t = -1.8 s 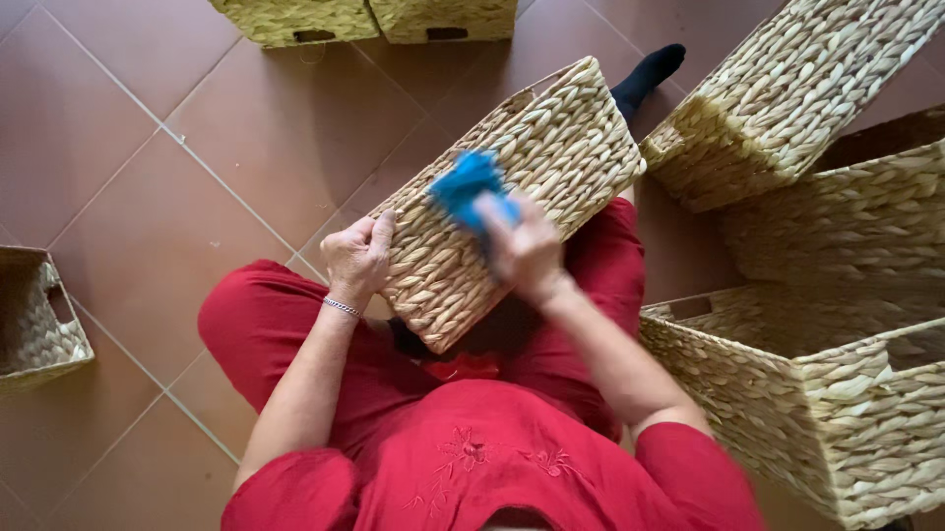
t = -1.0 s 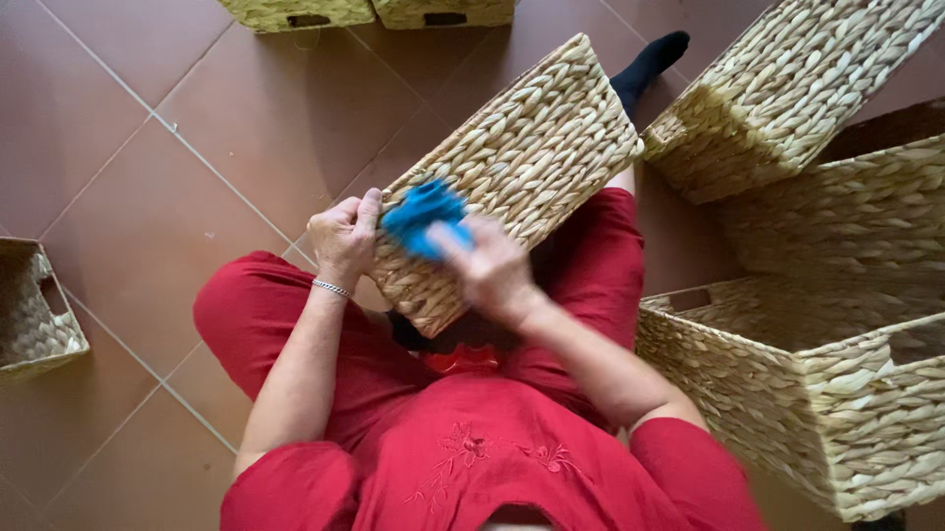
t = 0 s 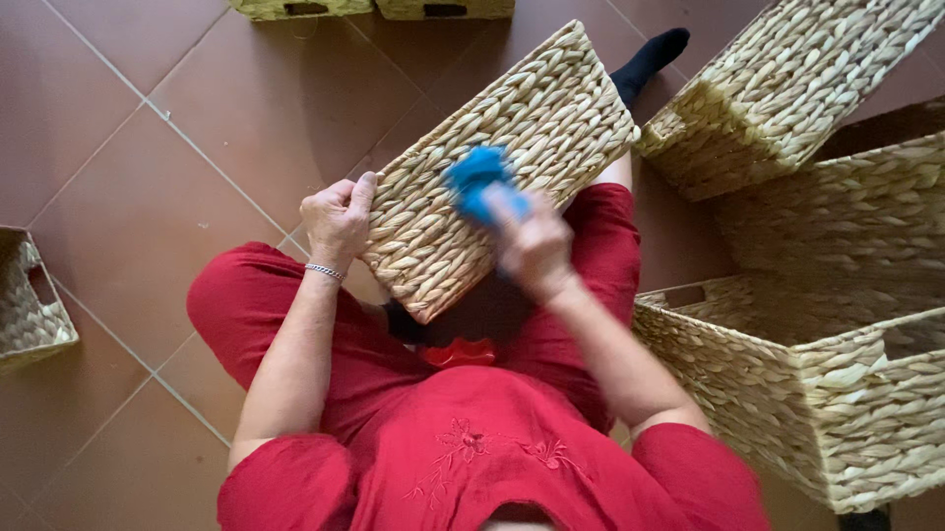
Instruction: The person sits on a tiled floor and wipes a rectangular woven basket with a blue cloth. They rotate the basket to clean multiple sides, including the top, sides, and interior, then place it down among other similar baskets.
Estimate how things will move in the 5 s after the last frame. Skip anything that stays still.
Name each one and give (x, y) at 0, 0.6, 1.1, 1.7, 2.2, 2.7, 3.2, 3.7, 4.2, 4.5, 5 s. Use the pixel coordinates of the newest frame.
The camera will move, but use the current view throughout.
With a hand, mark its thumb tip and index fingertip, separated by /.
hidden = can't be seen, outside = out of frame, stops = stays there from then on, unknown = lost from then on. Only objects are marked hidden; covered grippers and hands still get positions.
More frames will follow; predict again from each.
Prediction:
blue cloth: (484, 187) (396, 221) (612, 69) (427, 230) (607, 97) (494, 128) (506, 140) (553, 121) (436, 183) (461, 150) (586, 108)
left hand: (368, 172)/(365, 195) (364, 171)/(365, 201) (385, 188)/(377, 211) (375, 172)/(366, 197) (377, 174)/(372, 204) (368, 186)/(373, 198) (370, 179)/(367, 198) (364, 169)/(361, 196) (347, 166)/(358, 191) (356, 174)/(368, 190) (367, 170)/(366, 187)
right hand: (506, 221)/(492, 195) (427, 260)/(402, 232) (605, 91)/(635, 55) (458, 260)/(435, 232) (586, 127)/(611, 91) (504, 157)/(516, 135) (504, 180)/(511, 142) (561, 143)/(568, 110) (457, 225)/(438, 190) (490, 178)/(472, 143) (574, 141)/(598, 103)

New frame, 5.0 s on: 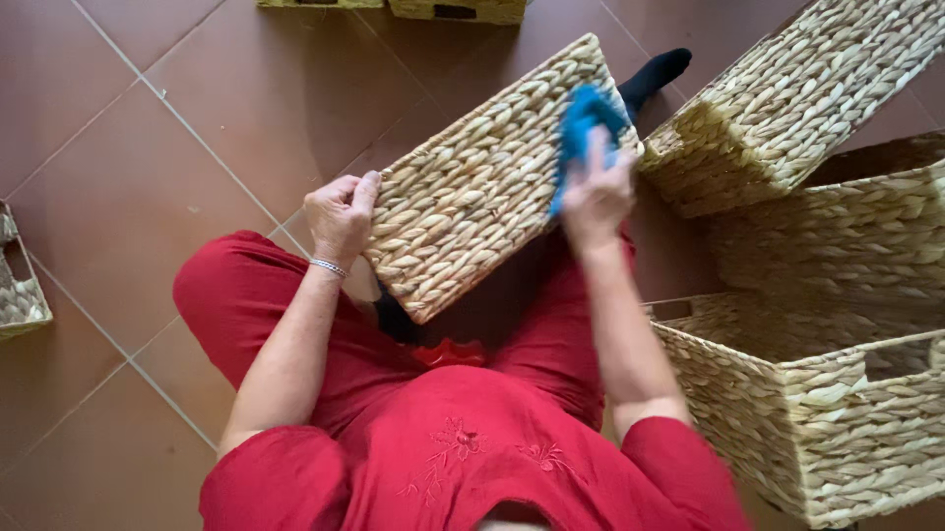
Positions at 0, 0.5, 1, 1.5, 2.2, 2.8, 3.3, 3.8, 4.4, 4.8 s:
rectangular woven basket: (499, 177) (494, 165) (472, 143) (470, 149) (457, 204) (446, 224) stops
blue cloth: (589, 130) (523, 170) (648, 124) (609, 119) (610, 133) (487, 164) (489, 165) (459, 187) (561, 158) (492, 188)
left hand: (372, 173)/(370, 189) (344, 168)/(345, 162) (311, 186)/(345, 165) (349, 216)/(376, 208) (309, 202)/(338, 196) (313, 237)/(338, 221) (318, 250)/(334, 233) (321, 250)/(315, 233) (322, 246)/(316, 222) (304, 233)/(311, 240)
right hand: (576, 161)/(601, 126) (529, 198)/(535, 165) (648, 121)/(672, 105) (609, 106)/(603, 96) (607, 132)/(609, 124) (486, 199)/(495, 159) (498, 193)/(502, 158) (461, 224)/(463, 189) (556, 173)/(574, 144) (489, 225)/(502, 184)

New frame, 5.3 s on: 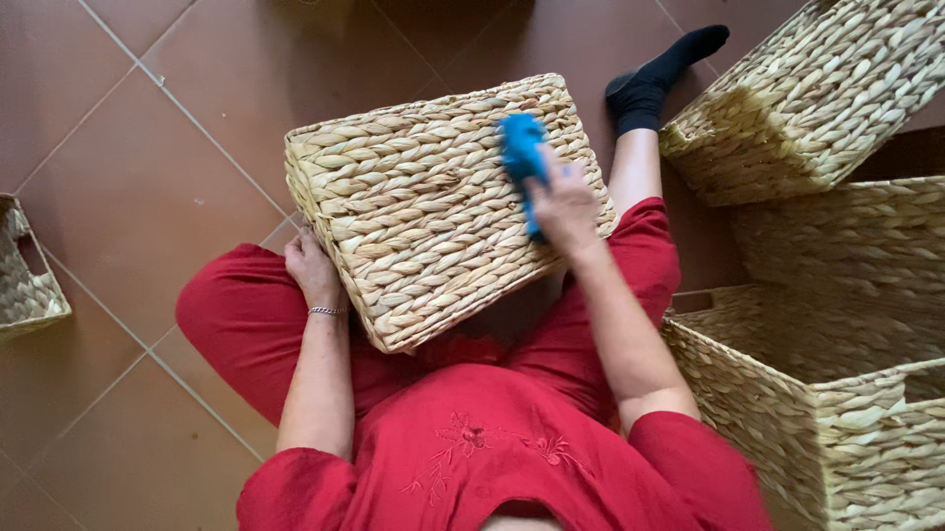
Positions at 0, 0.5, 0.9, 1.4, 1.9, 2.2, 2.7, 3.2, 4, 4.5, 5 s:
blue cloth: (524, 153) (496, 174) (411, 133) (558, 148) (466, 210) (592, 171) (354, 262) (580, 163) (561, 136) (398, 268) (587, 185)
left hand: (300, 222)/(311, 225) (304, 229)/(306, 225) (317, 235)/(324, 221) (317, 236)/(316, 225) (318, 243)/(317, 226) (313, 241)/(315, 224) (309, 244)/(311, 230) (331, 247)/(310, 227) (313, 251)/(313, 234) (315, 252)/(303, 232) (305, 253)/(310, 236)
right hand: (531, 181)/(546, 143) (491, 213)/(501, 171) (433, 161)/(421, 120) (545, 170)/(566, 140) (489, 239)/(477, 210) (588, 188)/(612, 160) (396, 299)/(370, 267) (571, 183)/(591, 156) (564, 151)/(585, 117) (428, 306)/(412, 270) (585, 204)/(607, 176)

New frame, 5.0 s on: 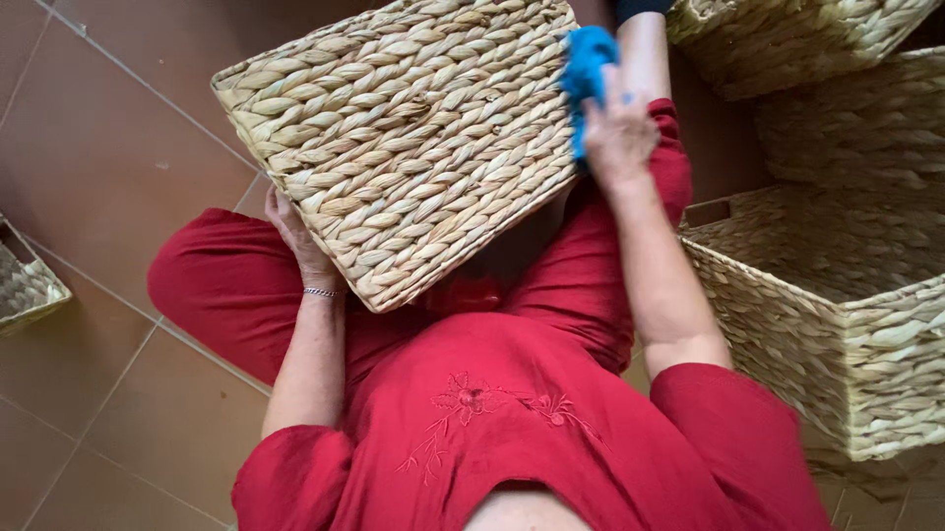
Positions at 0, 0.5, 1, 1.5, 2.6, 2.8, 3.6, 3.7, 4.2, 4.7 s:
blue cloth: (589, 74) (332, 230) (557, 56) (353, 216) (209, 149) (292, 71) (338, 242) (354, 232) (597, 97) (374, 205)
left hand: (277, 196)/(282, 176) (301, 203)/(285, 180) (279, 200)/(283, 178) (290, 207)/(281, 183) (295, 201)/(291, 175) (279, 200)/(284, 179) (296, 196)/(275, 171) (311, 197)/(275, 177) (282, 202)/(278, 177) (282, 211)/(298, 182)
right hand: (588, 99)/(612, 59) (387, 259)/(343, 230) (560, 57)/(583, 15) (401, 256)/(362, 222) (276, 180)/(232, 143) (355, 111)/(313, 64) (396, 270)/(359, 240) (405, 265)/(372, 236) (586, 123)/(609, 80) (413, 241)/(387, 206)

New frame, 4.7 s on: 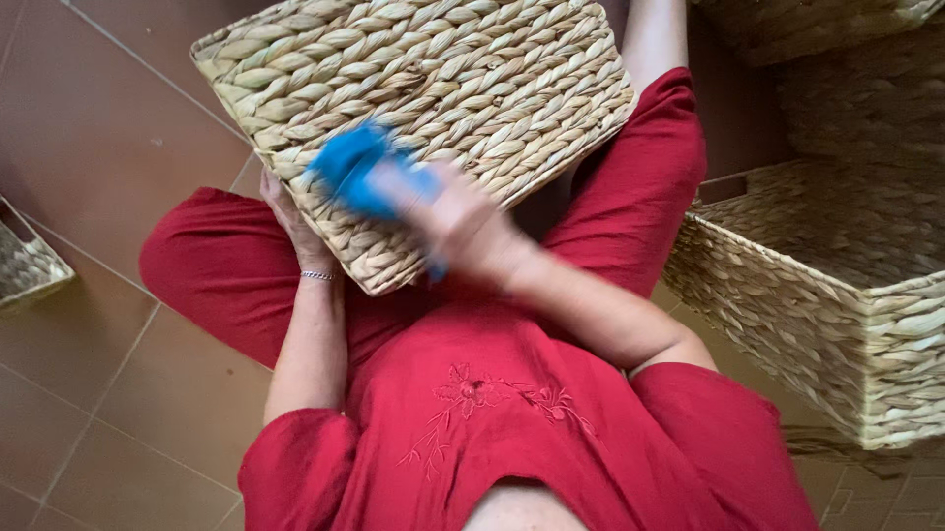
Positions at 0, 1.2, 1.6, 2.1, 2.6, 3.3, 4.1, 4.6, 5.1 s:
rectangular woven basket: (415, 111) (420, 106) (415, 105) (422, 110) (414, 108) (417, 106) (410, 65) (520, 28) (595, 10)
blue cloth: (369, 174) (473, 57) (554, 39) (328, 40) (585, 17) (564, 98) (578, 98) (749, 112) (691, 63)
left hand: (276, 182)/(293, 151) (272, 182)/(280, 152) (270, 182)/(277, 151) (278, 188)/(288, 152) (268, 178)/(281, 146) (272, 183)/(278, 152) (323, 49)/outside (528, 51)/outside (501, 76)/(529, 85)
right hand: (412, 213)/(382, 175) (496, 84)/(498, 27) (556, 75)/(562, 25) (381, 65)/(327, 15) (574, 36)/outside (567, 130)/(587, 83) (581, 136)/(604, 78) (700, 175)/(779, 112) (684, 141)/(713, 61)

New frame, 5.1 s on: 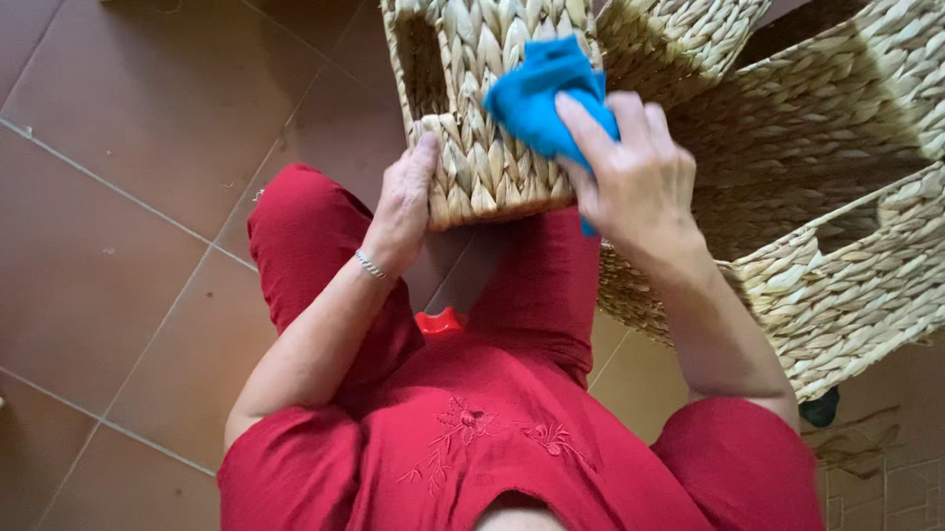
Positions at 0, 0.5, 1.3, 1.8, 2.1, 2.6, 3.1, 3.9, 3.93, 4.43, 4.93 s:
rectangular woven basket: (495, 96) (497, 80) (488, 77) (482, 77) (514, 75) (745, 153) outside (888, 210) (888, 210) hidden hidden
blue cloth: (551, 106) (525, 11) outside (547, 237) (551, 303) (517, 298) (748, 157) (579, 162) (573, 161) (512, 157) (519, 176)
left hand: (426, 136)/(449, 143) (424, 130)/(453, 126) (423, 121)/(453, 113) (428, 118)/(443, 97) (476, 132)/(486, 105) (716, 281)/(794, 230) outside (529, 6)/outside outside outside outside
right hand: (564, 160)/(562, 102) (524, 4)/outside outside (559, 278)/(563, 228) (555, 302)/(566, 265) (555, 263)/(552, 235) (773, 215)/(759, 179) (608, 156)/(582, 145) (600, 153)/(576, 146) (531, 140)/(506, 137) (534, 159)/(522, 158)

